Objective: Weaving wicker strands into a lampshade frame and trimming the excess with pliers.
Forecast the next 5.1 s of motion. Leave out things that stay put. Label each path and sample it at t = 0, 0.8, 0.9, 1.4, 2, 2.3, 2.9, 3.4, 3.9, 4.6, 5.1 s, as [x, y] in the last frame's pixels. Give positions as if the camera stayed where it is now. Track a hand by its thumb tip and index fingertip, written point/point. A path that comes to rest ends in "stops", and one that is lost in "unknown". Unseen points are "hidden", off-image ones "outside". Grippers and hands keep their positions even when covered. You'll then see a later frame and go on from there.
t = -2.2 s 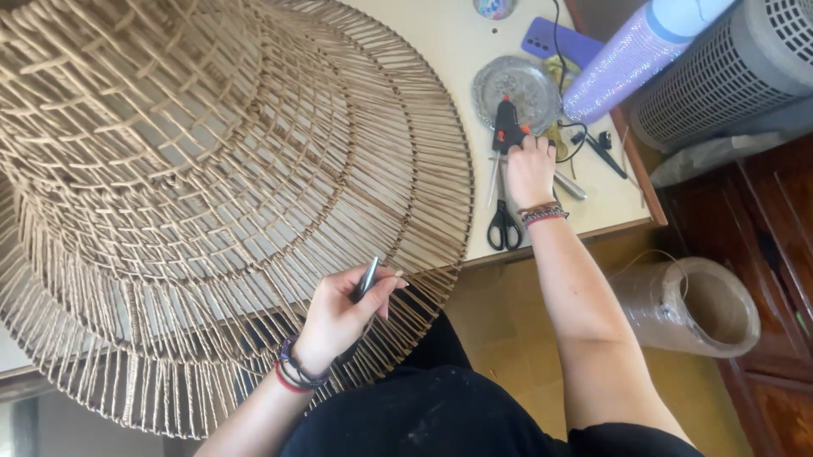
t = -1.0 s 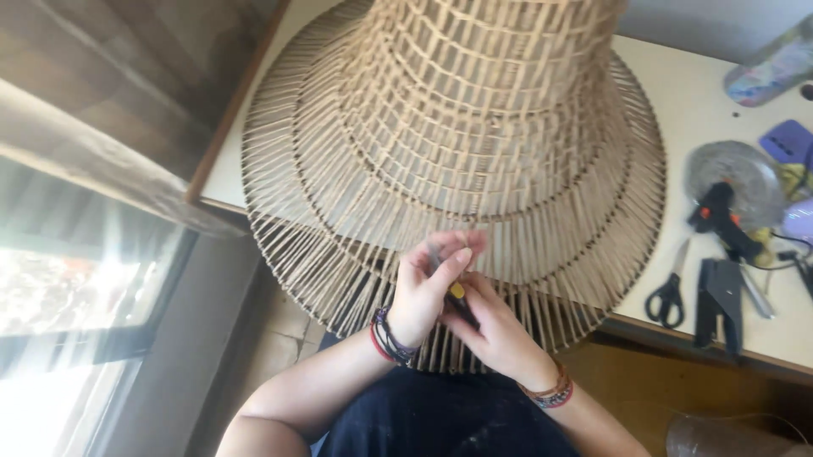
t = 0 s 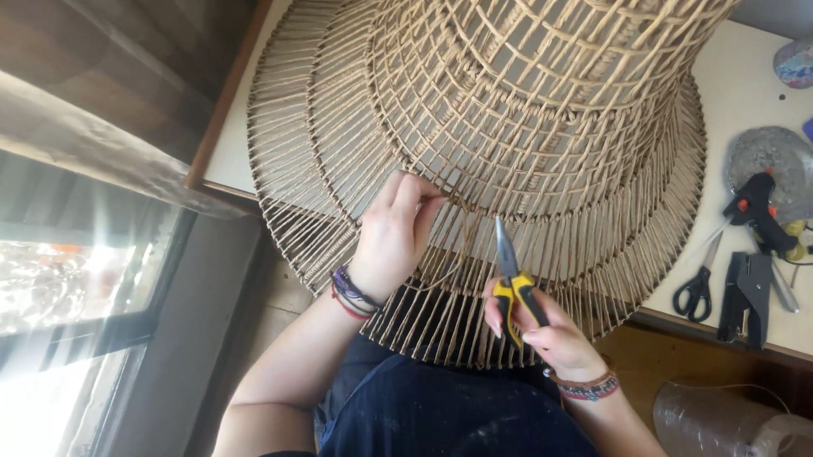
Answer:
yellow and black needle-nose pliers: [513, 281] [493, 270] [488, 265] [489, 249] [542, 271] [529, 257] [539, 250] [529, 253] [517, 258] [522, 259] [530, 258]
loose wicker strand: [447, 269] [452, 233] [446, 242] [439, 251] [505, 210] [493, 199] [494, 191] [492, 190] [485, 194] [490, 188] [492, 199]
left hand: [438, 197]/[432, 196] [459, 182]/[466, 181] [464, 182]/[465, 170] [469, 185]/[467, 176] [499, 206]/[493, 200] [485, 198]/[480, 200] [486, 200]/[485, 205] [489, 192]/[490, 184] [481, 198]/[485, 191] [476, 199]/[484, 193] [483, 201]/[483, 195]
right hand: [511, 328]/[488, 300] [497, 312]/[464, 281] [487, 305]/[460, 278] [485, 287]/[474, 283] [546, 309]/[540, 291] [538, 301]/[512, 293] [564, 291]/[529, 298] [546, 291]/[514, 296] [515, 307]/[494, 291] [539, 298]/[510, 270] [542, 290]/[515, 269]

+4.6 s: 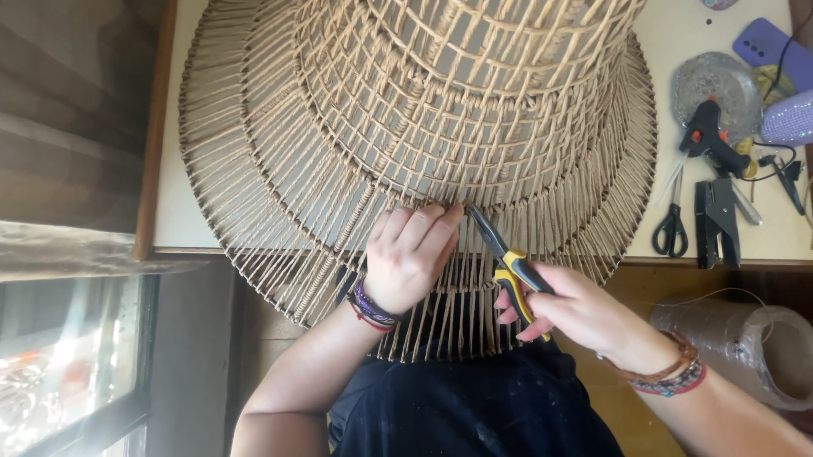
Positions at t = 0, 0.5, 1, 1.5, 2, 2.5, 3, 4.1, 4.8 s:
yellow and black needle-nose pliers: [509, 263] [517, 260] [520, 247] [595, 258] [606, 250] [525, 256] [528, 249] [559, 245] [557, 227]
loose wicker strand: [462, 207] [465, 212] [460, 214] [495, 214] [516, 233] [366, 220] [366, 213] [362, 219] [371, 215]
left hand: [451, 222]/[457, 213] [458, 219]/[456, 214] [478, 231]/[440, 171] [458, 223]/[413, 166] [476, 254]/[508, 216] [477, 237]/[468, 243] [469, 219]/[453, 224] [491, 221]/[486, 226] [493, 217]/[486, 215]
right hand: [536, 301]/[500, 275] [537, 292]/[504, 273] [550, 251]/[555, 240] [622, 273]/[615, 250] [635, 263]/[612, 232] [552, 289]/[516, 261] [548, 271]/[518, 277] [589, 276]/[554, 250] [599, 249]/[556, 232]

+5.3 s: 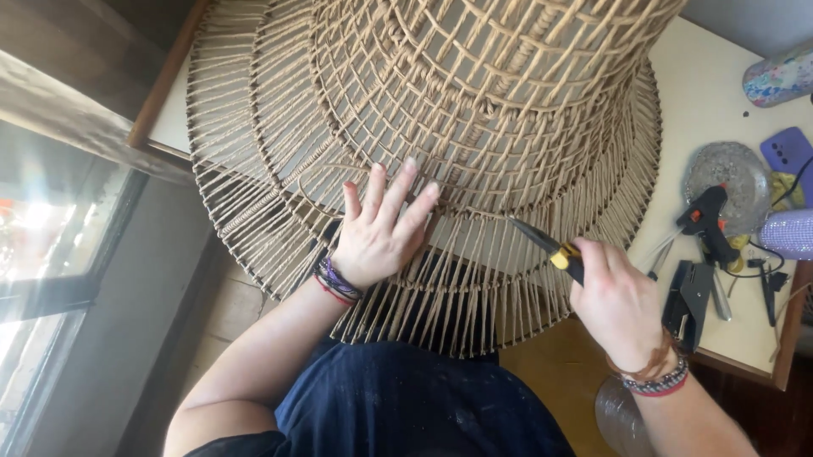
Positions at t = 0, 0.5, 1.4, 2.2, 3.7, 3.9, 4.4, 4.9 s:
yellow and black needle-nose pliers: [558, 255] [627, 269] [315, 193] [274, 244] [380, 239] [316, 210] [290, 165] [279, 190]
loose wicker strand: [470, 215] [516, 218] [452, 201] [420, 197] [491, 207] [487, 207] [469, 214] [490, 228]
left hand: [418, 212]/[440, 185] [425, 223]/[399, 169] [355, 206]/[340, 172] [324, 240]/[339, 200] [399, 229]/[387, 210] [356, 207]/[286, 157] [330, 169]/[293, 101] [318, 184]/[313, 141]
right hand: [581, 264]/[580, 244] [642, 294]/[641, 257] [498, 215]/[498, 227] [473, 210]/[493, 251] [547, 204]/[557, 225] [547, 205]/[578, 201] [502, 239]/[532, 235] [553, 253]/[546, 256]

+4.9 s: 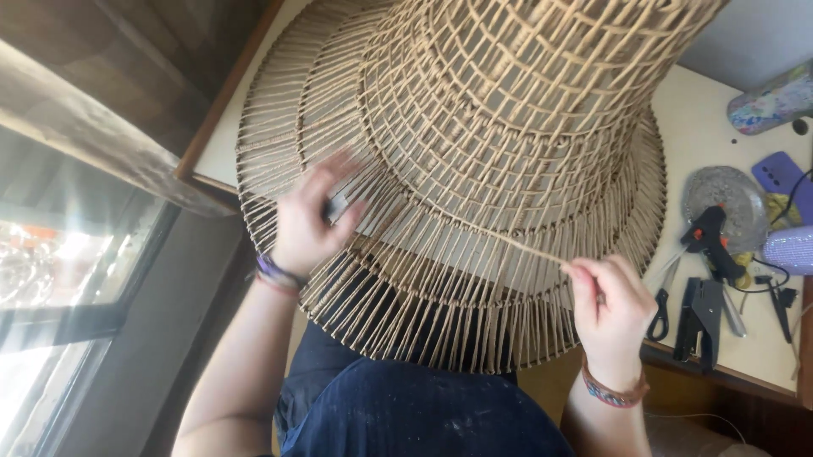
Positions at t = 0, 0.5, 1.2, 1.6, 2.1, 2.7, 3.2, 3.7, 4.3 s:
yellow and black needle-nose pliers: [330, 209] [439, 298] [529, 299] [510, 295] [522, 314] [459, 274] [459, 265] [515, 304] [492, 275]
loose wicker strand: [514, 242] [498, 311] [457, 252] [454, 247] [432, 213] [420, 211] [424, 204] [477, 232] [461, 215]
left hand: [364, 204]/[361, 166] [469, 307]/[456, 305] [563, 310]/[552, 311] [536, 247]/[554, 251] [414, 235]/[439, 220] [424, 213]/[410, 225] [413, 201]/[401, 221] [471, 242]/[476, 208] [452, 213]/[447, 220]
right hand: [575, 263]/[568, 266] [543, 312]/[545, 304] [573, 295]/[580, 301] [500, 338]/[526, 281] [526, 342]/[509, 320] [455, 327]/[435, 298] [466, 317]/[439, 298] [528, 344]/[530, 317] [508, 321]/[483, 310]

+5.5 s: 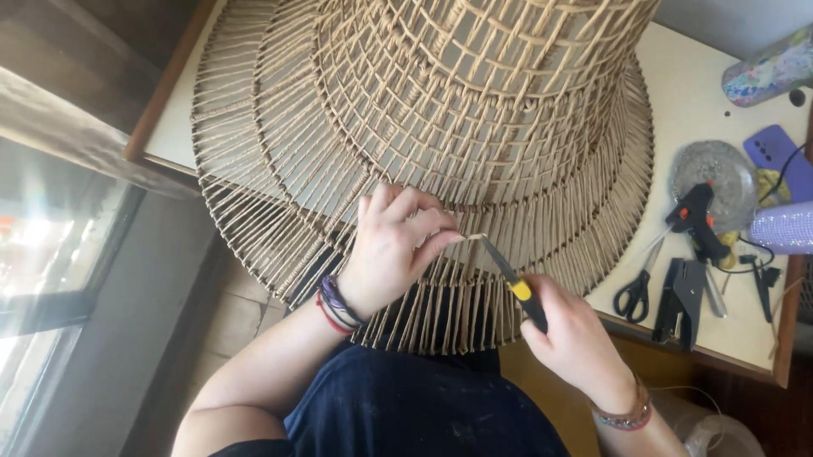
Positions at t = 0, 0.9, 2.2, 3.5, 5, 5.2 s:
yellow and black needle-nose pliers: [518, 288] [483, 246] [515, 238] [632, 251] [325, 205] [336, 229]
loose wicker strand: [471, 237] [448, 192] [472, 177] [531, 215] [434, 205] [464, 214]
left hand: [463, 243]/[454, 225] [446, 192]/[423, 188] [455, 194]/[462, 194] [433, 248]/[455, 213] [388, 200]/[385, 202] [381, 219]/[380, 217]
right hand: [529, 317]/[522, 285] [499, 276]/[497, 260] [552, 275]/[515, 276] [639, 276]/[641, 239] [481, 211]/[497, 247] [512, 231]/[534, 254]

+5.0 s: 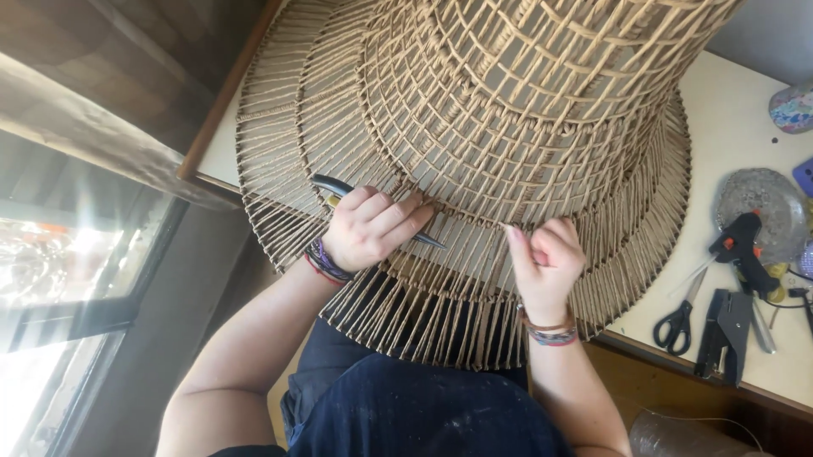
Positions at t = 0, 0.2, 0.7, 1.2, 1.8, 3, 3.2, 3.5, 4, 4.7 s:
yellow and black needle-nose pliers: [368, 211] [374, 234] [380, 256] [371, 256] [375, 257] [337, 179] [324, 157] [353, 212] [422, 252] [416, 212]
loose wicker strand: [473, 218] [500, 229] [494, 223] [510, 225] [511, 225] [506, 238] [480, 237] [491, 247] [481, 248] [377, 138]
left hand: [429, 210]/[426, 212] [418, 228]/[417, 226] [414, 258]/[420, 245] [408, 261]/[416, 246] [408, 262]/[417, 246] [368, 184]/[351, 124] [355, 164]/[341, 106] [380, 209]/[376, 190] [405, 230]/[424, 240] [367, 158]/[375, 123]
right hand: [517, 227]/[530, 264] [546, 249]/[567, 273] [547, 220]/[592, 260] [572, 227]/[591, 265] [561, 223]/[601, 262] [547, 258]/[546, 279] [520, 264]/[517, 283] [542, 284]/[546, 279] [415, 305]/[440, 251] [431, 277]/[391, 247]

